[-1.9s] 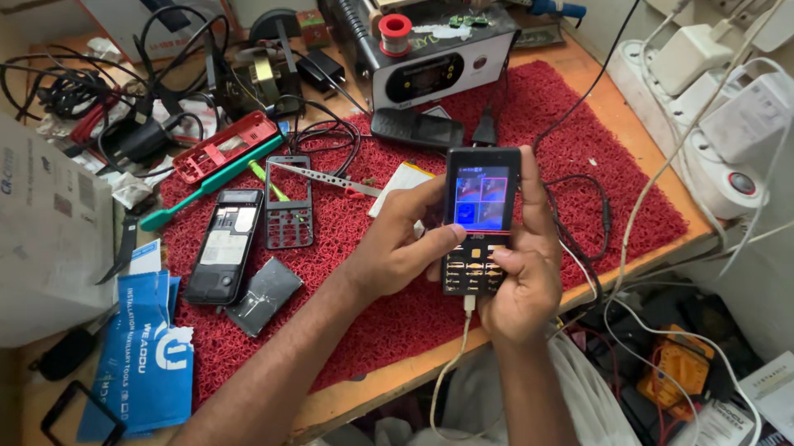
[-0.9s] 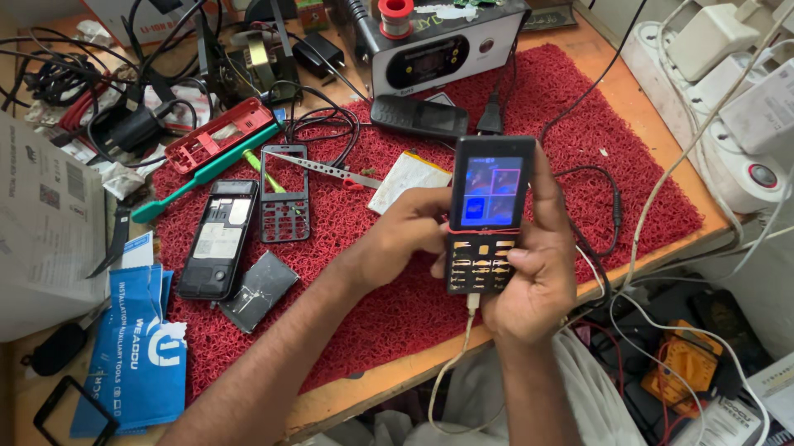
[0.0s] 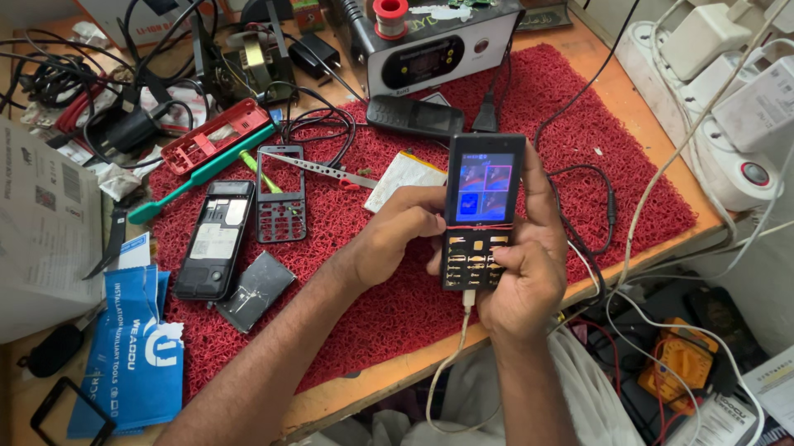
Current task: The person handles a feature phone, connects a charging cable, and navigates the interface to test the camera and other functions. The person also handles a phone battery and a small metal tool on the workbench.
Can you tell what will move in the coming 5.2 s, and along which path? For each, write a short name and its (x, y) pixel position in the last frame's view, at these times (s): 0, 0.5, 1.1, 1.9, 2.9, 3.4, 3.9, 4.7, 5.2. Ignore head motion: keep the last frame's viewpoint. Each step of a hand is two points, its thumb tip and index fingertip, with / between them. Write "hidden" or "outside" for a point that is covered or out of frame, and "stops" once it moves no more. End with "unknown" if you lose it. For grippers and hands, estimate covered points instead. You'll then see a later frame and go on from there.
right hand: (505, 257)/(521, 141) (504, 255)/(520, 140) (485, 243)/(518, 144) (476, 237)/(516, 143) stops

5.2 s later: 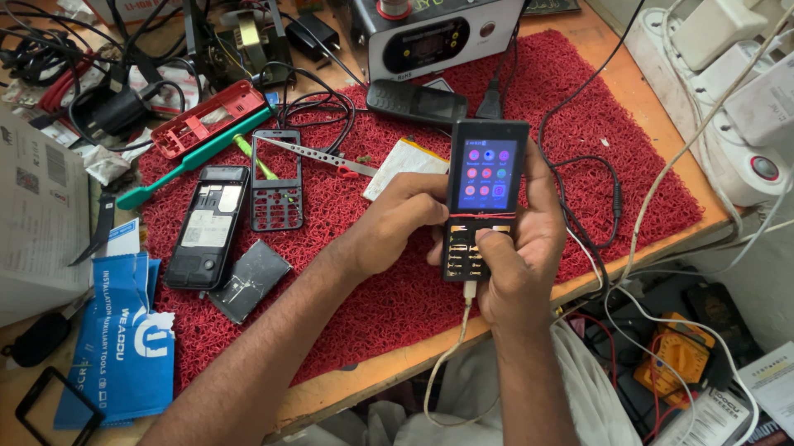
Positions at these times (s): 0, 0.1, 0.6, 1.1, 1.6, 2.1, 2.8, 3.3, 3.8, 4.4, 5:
right hand: (482, 233)/(518, 134) (483, 232)/(518, 133) (484, 236)/(521, 131) (480, 236)/(508, 140) stops

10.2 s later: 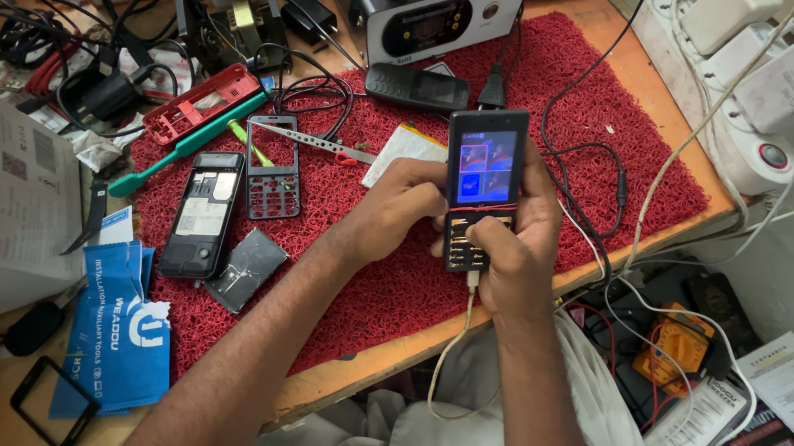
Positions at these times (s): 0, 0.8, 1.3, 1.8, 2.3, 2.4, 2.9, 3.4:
right hand: (477, 227)/(507, 126) (475, 228)/(508, 127) (508, 224)/(512, 123) stops

